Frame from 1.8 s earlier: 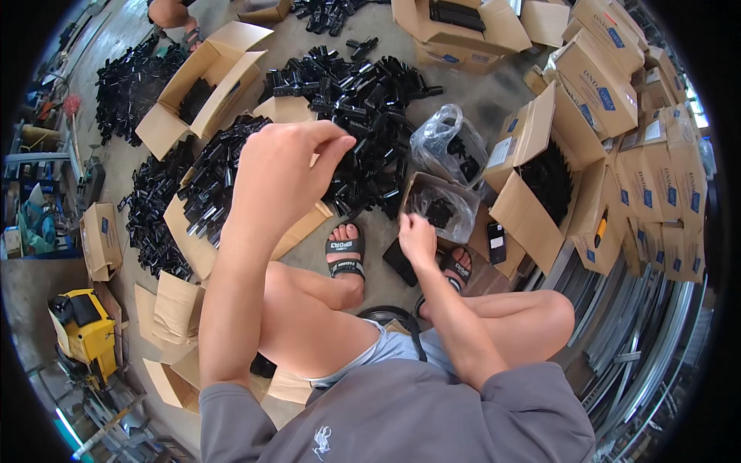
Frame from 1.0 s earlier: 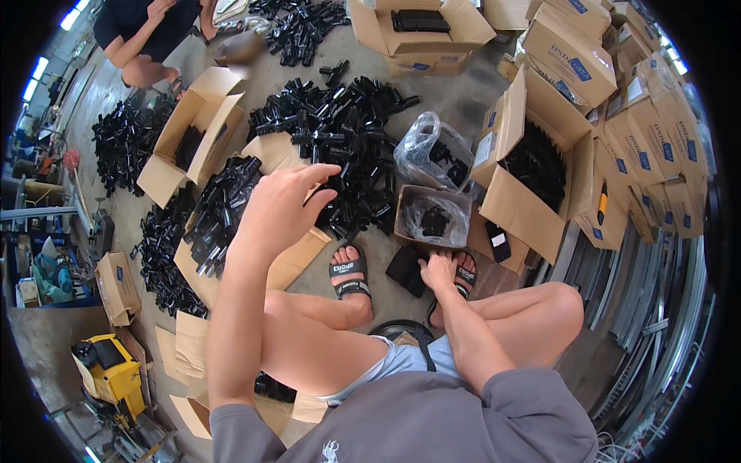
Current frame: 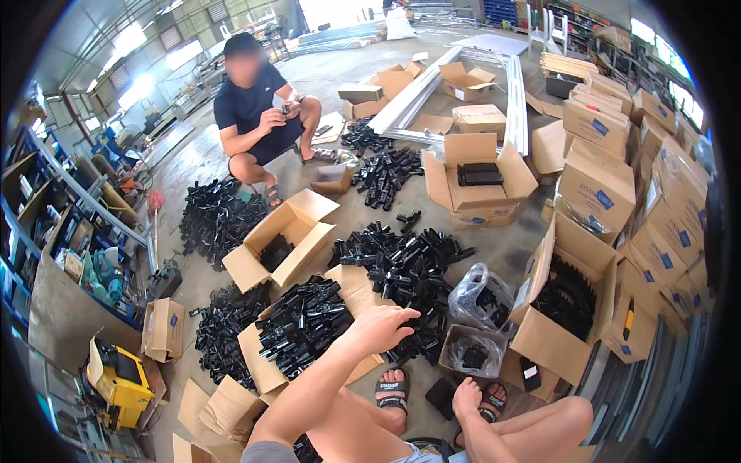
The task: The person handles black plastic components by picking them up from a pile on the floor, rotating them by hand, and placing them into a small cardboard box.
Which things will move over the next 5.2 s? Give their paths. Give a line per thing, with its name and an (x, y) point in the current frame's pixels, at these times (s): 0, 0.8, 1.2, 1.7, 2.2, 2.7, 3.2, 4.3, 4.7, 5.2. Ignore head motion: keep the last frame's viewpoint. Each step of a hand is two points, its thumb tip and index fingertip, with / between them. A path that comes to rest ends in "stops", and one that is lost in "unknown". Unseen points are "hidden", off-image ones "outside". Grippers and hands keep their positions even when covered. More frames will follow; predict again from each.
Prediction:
black plastic hinge component: hidden (468, 322) (476, 330) (471, 334) (473, 329) (472, 327) (480, 342) (473, 327) (465, 318) (438, 295)
left hand: (413, 331)/(418, 313) (458, 350)/(455, 320) (459, 340)/(457, 335) (459, 364)/(459, 340) (463, 358)/(463, 342) (467, 358)/(465, 340) (466, 374)/(469, 353) (470, 356)/(469, 333) (458, 350)/(453, 326) (429, 323)/(428, 305)
right hand: (462, 389)/(469, 381) (466, 325)/(461, 315) (478, 333)/(471, 329) (470, 340)/(465, 329) (471, 344)/(470, 324) (467, 339)/(473, 319) (490, 332)/(498, 309) (488, 301)/(494, 292) (481, 296)/(483, 291) (505, 284)/(502, 284)

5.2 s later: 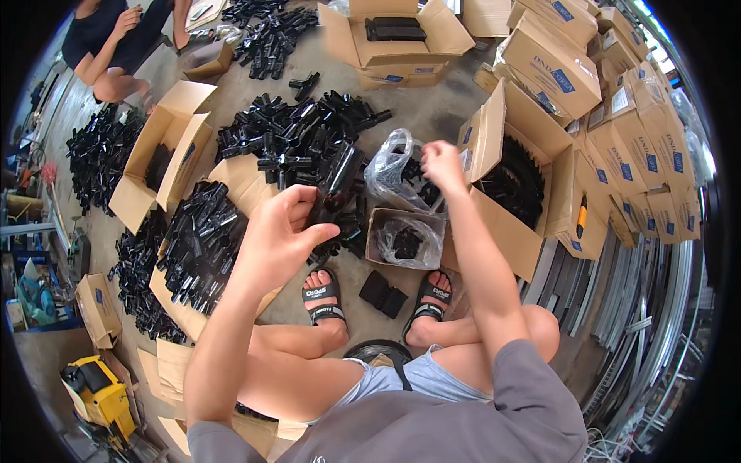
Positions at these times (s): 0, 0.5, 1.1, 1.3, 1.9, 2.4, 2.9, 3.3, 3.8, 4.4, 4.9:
black plastic hinge component: (335, 185) (326, 196) (322, 206) (326, 210) (335, 214) (337, 216) (333, 218) (345, 194) (357, 204) stops
left hand: (330, 232)/(323, 202) (320, 231)/(307, 196) (306, 233)/(301, 200) (311, 238)/(304, 206) (319, 240)/(312, 205) (324, 245)/(317, 208) (323, 245)/(317, 206) (336, 241)/(335, 178) (343, 253)/(350, 185) (359, 258)/(354, 185) (357, 257)/(350, 184)
right hand: (427, 148)/(423, 148) (411, 179)/(410, 179) (341, 197)/(339, 191) (336, 207)/(338, 202) (348, 206)/(350, 203) (354, 220)/(357, 217) (353, 224)/(355, 216) (389, 181)/(382, 157) (393, 184)/(383, 158) (383, 177)/(380, 158) (376, 175)/(372, 162)

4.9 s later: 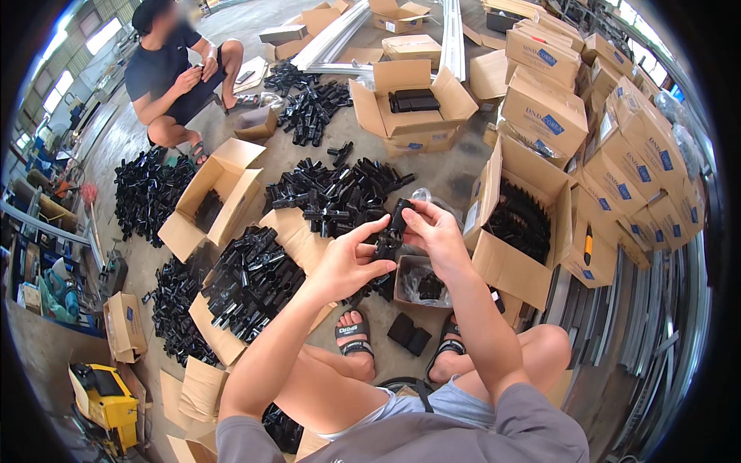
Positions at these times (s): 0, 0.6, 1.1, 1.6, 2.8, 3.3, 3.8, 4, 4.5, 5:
black plastic hinge component: (393, 231) (377, 219) (366, 204) (371, 206) (380, 204) (380, 209) (393, 209) (394, 215) (403, 224) (406, 222)
left hand: (391, 267)/(388, 216) (380, 242)/(366, 204) (370, 231)/(356, 192) (373, 234)/(360, 195) (379, 247)/(365, 193) (383, 249)/(367, 194) (391, 250)/(379, 194) (393, 255)/(382, 198) (401, 264)/(393, 207) (404, 263)/(396, 204)
right hand: (406, 210)/(404, 204) (426, 236)/(427, 241) (426, 283)/(425, 279) (427, 286)/(427, 285) (396, 205)/(395, 194) (401, 199)/(399, 203) (413, 198)/(409, 205) (413, 200)/(411, 208) (423, 205)/(416, 216) (436, 205)/(421, 217)

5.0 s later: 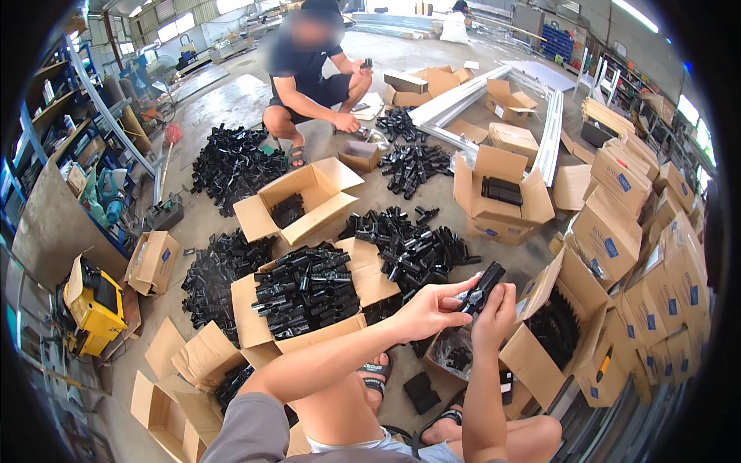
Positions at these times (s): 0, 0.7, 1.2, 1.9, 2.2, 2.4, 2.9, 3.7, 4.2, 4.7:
black plastic hinge component: (480, 291) (470, 304) (439, 295) (452, 308) (454, 311) (451, 312) (442, 302) (436, 307) stops
left hand: (469, 321)/(479, 275) (446, 322)/(474, 288) (443, 284)/(443, 296) (446, 328)/(452, 308) (438, 333)/(447, 310) (435, 329)/(445, 308) (419, 315)/(439, 291) (416, 318)/(433, 295) (411, 318)/(429, 296) (409, 317)/(425, 296)
right hand: (507, 285)/(490, 292) (498, 293)/(495, 283) (436, 317)/(444, 305) (466, 300)/(469, 285) (469, 304)/(469, 292) (476, 302)/(475, 289) (484, 312)/(484, 311) (475, 304)/(478, 302) (462, 289)/(465, 285) (442, 305)/(443, 301)

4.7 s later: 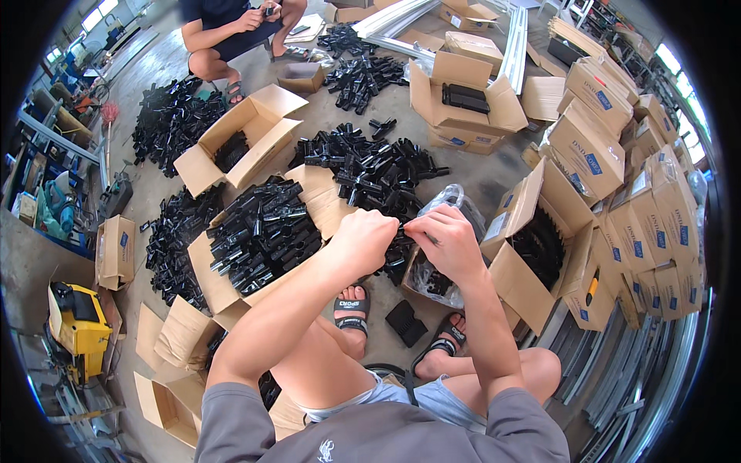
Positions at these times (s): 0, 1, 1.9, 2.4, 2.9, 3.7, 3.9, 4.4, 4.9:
black plastic hinge component: (401, 233) (424, 235) (430, 234) (421, 201) (420, 194) (423, 199) (434, 203) (438, 204) (444, 204)
left hand: (376, 249)/(391, 222) (410, 256)/(430, 221) (414, 254)/(430, 221) (413, 223)/(414, 186) (411, 217)/(412, 181) (413, 221)/(414, 186) (422, 230)/(423, 192) (427, 234)/(429, 192) (432, 233)/(434, 192)
right hand: (413, 233)/(413, 228) (452, 236)/(448, 218) (453, 228)/(448, 215) (435, 278)/(436, 276) (433, 284)/(433, 280) (454, 249)/(459, 251) (457, 227)/(463, 217) (452, 215)/(455, 205) (458, 212)/(457, 205)

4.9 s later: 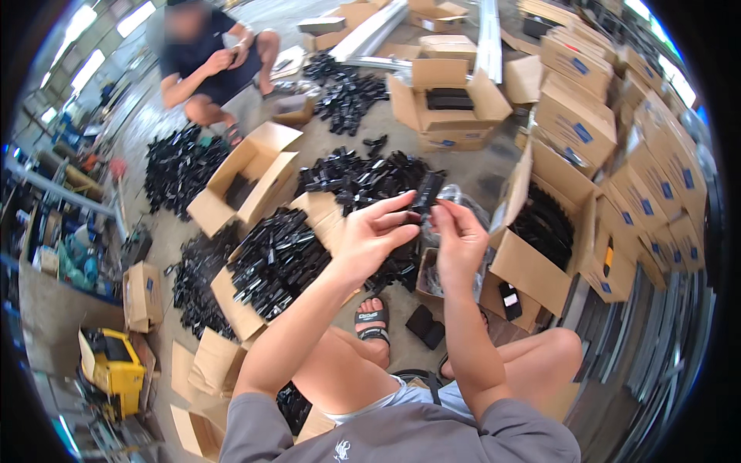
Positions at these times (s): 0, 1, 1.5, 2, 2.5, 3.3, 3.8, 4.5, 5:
black plastic hinge component: (423, 203) (435, 214) (436, 215) (359, 197) (267, 395) hidden hidden hidden hidden
black plastic hinge component: hidden hidden hidden hidden hidden hidden hidden (391, 282) (452, 238)
left hand: (413, 231)/(411, 193) (425, 243)/(430, 202) (422, 244)/(429, 204) (344, 236)/(346, 200) (269, 407)/(257, 391) (263, 321)/(253, 304) (336, 324)/(333, 306) (401, 293)/(395, 258) (441, 267)/(431, 248)
right hand: (438, 208)/(437, 201) (458, 209)/(445, 214) (456, 216)/(440, 219) (448, 216)/(443, 240) (456, 244)/(451, 253) (433, 325)/(440, 319) (432, 323)/(436, 320) (390, 292)/(400, 290) (441, 246)/(448, 255)

